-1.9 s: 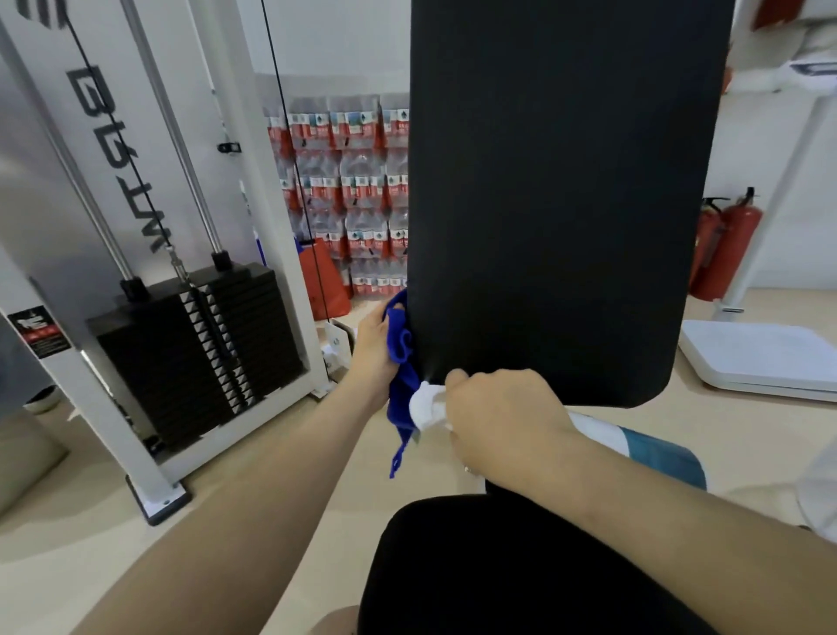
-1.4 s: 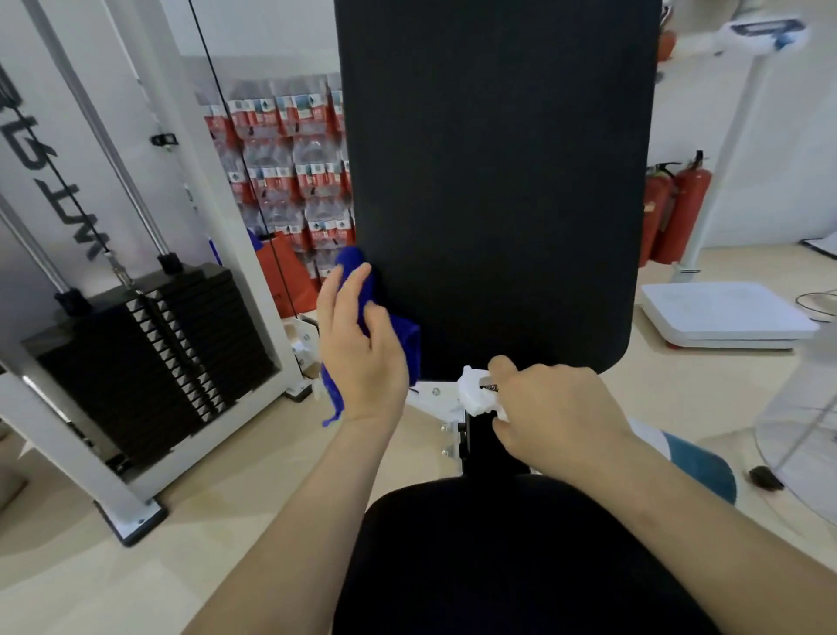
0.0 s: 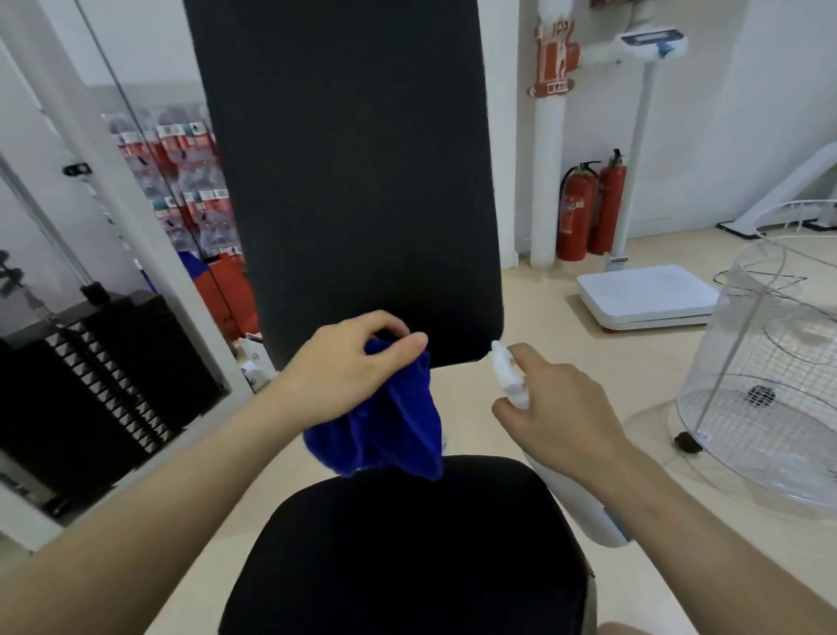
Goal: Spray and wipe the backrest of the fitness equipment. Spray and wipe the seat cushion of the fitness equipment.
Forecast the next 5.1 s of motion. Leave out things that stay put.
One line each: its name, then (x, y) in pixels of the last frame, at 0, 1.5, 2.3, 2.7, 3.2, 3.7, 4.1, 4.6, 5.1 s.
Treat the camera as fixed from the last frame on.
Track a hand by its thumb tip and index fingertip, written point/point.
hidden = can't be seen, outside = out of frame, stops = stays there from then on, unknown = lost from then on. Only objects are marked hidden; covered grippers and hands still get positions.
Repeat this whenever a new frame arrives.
blue cleaning cloth: (382, 419) (290, 407) (506, 312) (377, 345) (465, 481) (479, 472) (312, 498) (318, 478) (203, 576)
white spray bottle: (569, 478) (505, 418) (632, 476) (684, 540) (751, 566) (741, 563) (628, 482) (498, 492) (532, 550)
left hand: (427, 340)/(420, 331) (278, 384)/(262, 354) (490, 356)/(516, 348) (356, 373)/(394, 354) (465, 446)/(491, 429) (447, 482)/(491, 451) (288, 505)/(316, 459) (305, 455)/(332, 457) (184, 562)/(229, 533)
right hand: (501, 388)/(498, 352) (436, 357)/(425, 341) (568, 396)/(549, 372) (591, 493)/(560, 489) (630, 528)/(608, 524) (618, 522)/(585, 527) (512, 499)/(498, 503) (407, 543)/(378, 532) (344, 615)/(339, 606)

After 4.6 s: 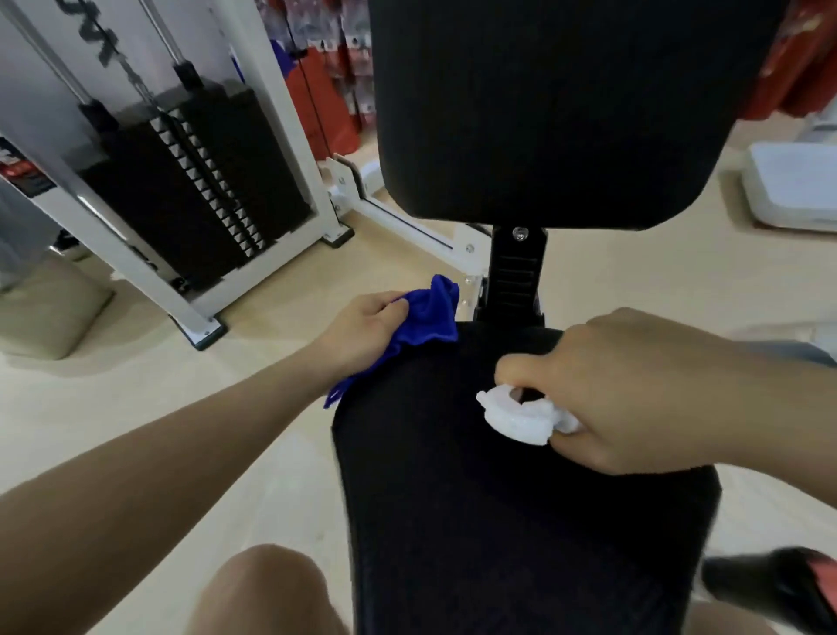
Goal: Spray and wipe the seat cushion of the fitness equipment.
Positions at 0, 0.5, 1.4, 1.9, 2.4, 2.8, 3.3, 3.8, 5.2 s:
blue cleaning cloth: (418, 321) (315, 382) (438, 317) (680, 375) (613, 367) (446, 407) (435, 517) outside (628, 374)
white spray bottle: (654, 393) (707, 472) outside outside outside outside hidden hidden outside
left hand: (408, 295)/(434, 303) (298, 367)/(335, 351) (403, 359)/(430, 286) (687, 434)/(727, 371) (586, 402)/(599, 333) (425, 470)/(432, 386) (391, 609)/(414, 483) outside/(371, 593) (676, 419)/(682, 363)
right hand: (525, 412)/(492, 393) (460, 462)/(454, 451) (694, 414)/(697, 391) (769, 434)/(759, 412) (797, 508)/(756, 462) outside outside outside (748, 544)/(733, 499)

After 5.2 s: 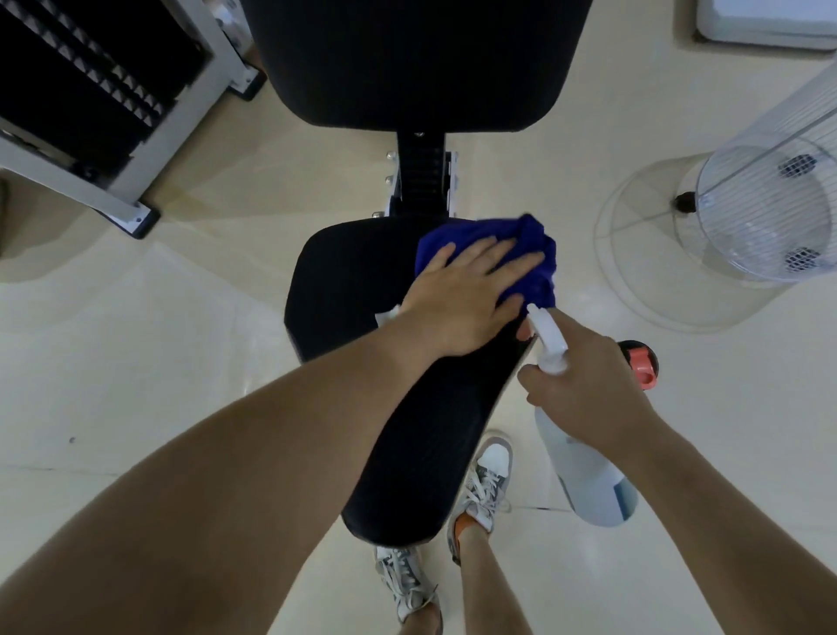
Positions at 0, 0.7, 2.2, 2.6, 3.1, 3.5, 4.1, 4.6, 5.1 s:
blue cleaning cloth: (494, 259) (366, 362) (338, 247) (394, 358) (444, 255) (498, 350) (417, 474) (324, 351) (375, 521)
white spray bottle: (582, 448) (543, 449) (500, 457) (560, 440) (604, 414) (616, 460) (535, 555) (451, 569) outside
left hand: (517, 290)/(533, 246) (374, 424)/(387, 361) (351, 283)/(344, 235) (406, 414)/(412, 345) (464, 260)/(468, 215) (541, 394)/(562, 367) (408, 493)/(432, 443) (271, 320)/(267, 303) (321, 509)/(340, 491)
right hand: (529, 362)/(520, 343) (466, 367)/(454, 347) (417, 372)/(407, 351) (479, 364)/(475, 350) (539, 331)/(543, 318) (575, 365)/(578, 347) (496, 439)/(496, 410) (377, 464)/(366, 440) (446, 533)/(439, 506)

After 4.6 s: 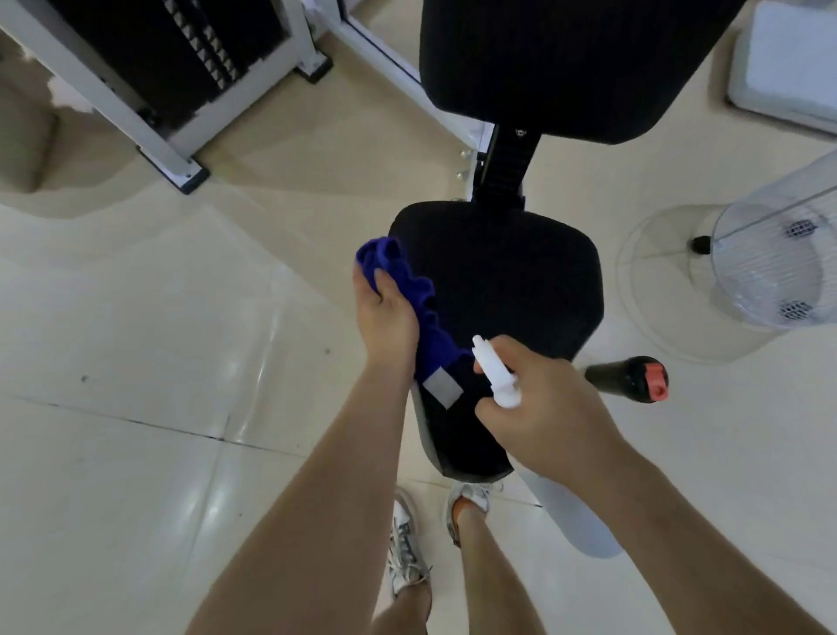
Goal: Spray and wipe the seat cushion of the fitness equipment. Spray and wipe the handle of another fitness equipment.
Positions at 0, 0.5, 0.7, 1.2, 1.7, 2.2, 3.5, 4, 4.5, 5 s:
blue cleaning cloth: (412, 308) (453, 457) (490, 495) (497, 421) (556, 323) (539, 390) hidden hidden hidden hidden
white spray bottle: (556, 482) (582, 578) (611, 598) (710, 589) (709, 508) (732, 496) hidden hidden hidden hidden
left hand: (376, 271)/(365, 258) (408, 440)/(422, 429) (478, 489)/(470, 478) (514, 477)/(541, 438) (584, 353)/(600, 335) (522, 415)/(537, 357) unknown
right hand: (486, 396)/(482, 373) (535, 463)/(532, 440) (563, 484)/(560, 455) (646, 484)/(641, 457) (656, 418)/(657, 402) (653, 383)/(647, 355) unknown

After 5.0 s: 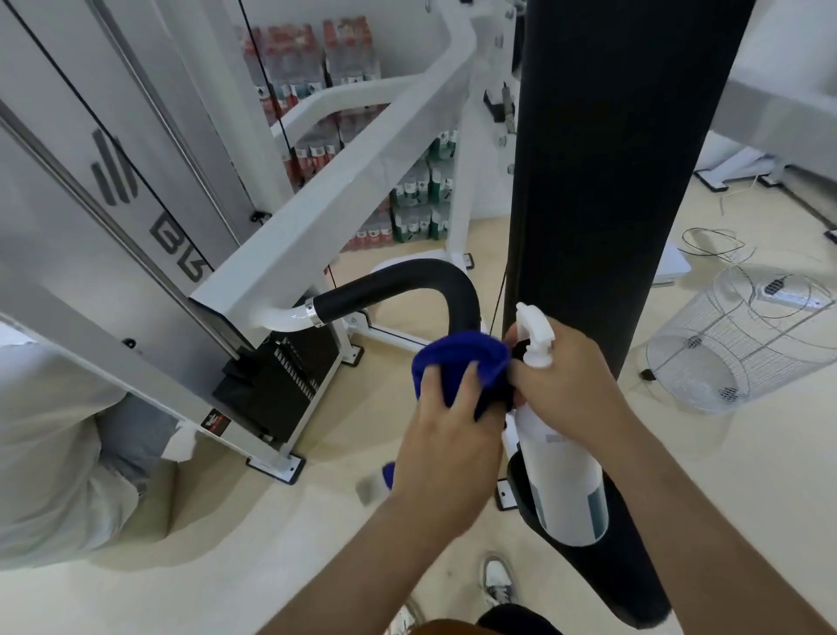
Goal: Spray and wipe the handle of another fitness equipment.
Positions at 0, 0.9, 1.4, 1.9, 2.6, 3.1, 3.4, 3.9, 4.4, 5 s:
blue cleaning cloth: (460, 369) (490, 342) (370, 309) (320, 292) (343, 309) (466, 289) (398, 269) (426, 306) (339, 299) (425, 317)
white spray bottle: (558, 456) (595, 426) (587, 418) (547, 415) (485, 349) (571, 438) (576, 452) (567, 442) (533, 484) (521, 556)
left hand: (482, 439)/(489, 415) (514, 324)/(480, 325) (369, 258)/(356, 278) (276, 228)/(309, 264) (319, 250)/(334, 283) (474, 270)/(476, 253) (410, 283)/(409, 247) (446, 297)/(459, 261) (351, 325)/(347, 262) (472, 368)/(461, 292)
right hand: (504, 357)/(508, 351) (543, 343)/(533, 323) (522, 341)/(508, 326) (442, 336)/(446, 326) (406, 322)/(406, 313) (496, 332)/(497, 320) (514, 340)/(510, 327) (503, 333)/(500, 323) (490, 369)/(484, 358) (493, 412)/(506, 408)

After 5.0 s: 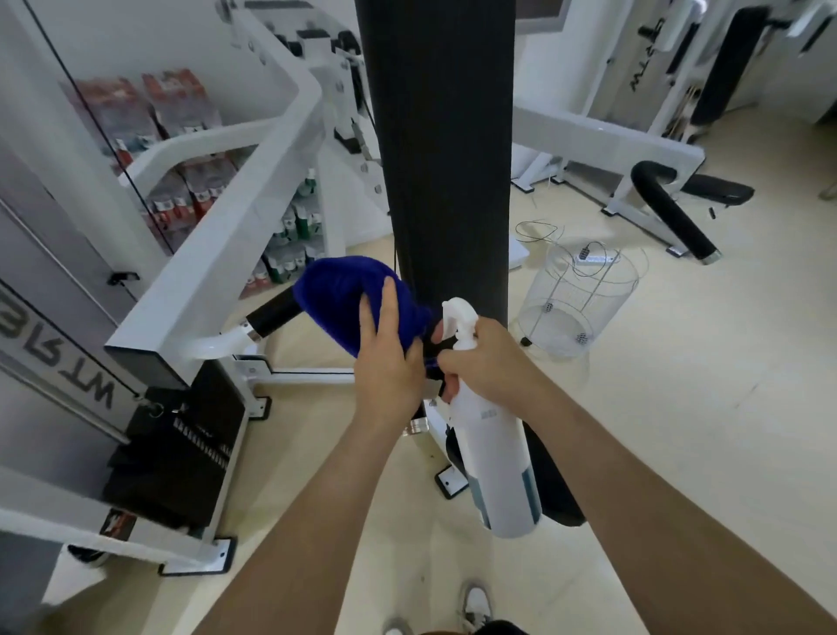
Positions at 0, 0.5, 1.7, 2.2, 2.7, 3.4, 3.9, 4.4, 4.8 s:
blue cleaning cloth: (360, 304) (392, 353) (389, 378) (401, 367) (438, 371) (737, 264) (684, 251) (695, 252) (733, 239)
white spray bottle: (492, 445) (503, 457) (547, 460) (529, 458) (601, 418) (792, 333) (789, 296) (789, 292) (824, 283)
left hand: (409, 335)/(385, 276) (431, 389)/(429, 331) (402, 355)/(376, 336) (418, 411)/(400, 332) (490, 312)/(468, 292) (734, 238)/(755, 228) (681, 239)/(673, 227) (713, 245)/(688, 239) (737, 238)/(720, 210)
right hand: (439, 355)/(449, 343) (451, 373)/(452, 352) (477, 405)/(466, 400) (461, 392)/(456, 377) (560, 347)/(555, 328) (761, 275)/(751, 262) (741, 267)/(744, 268) (747, 262)/(734, 264) (773, 256)/(763, 250)

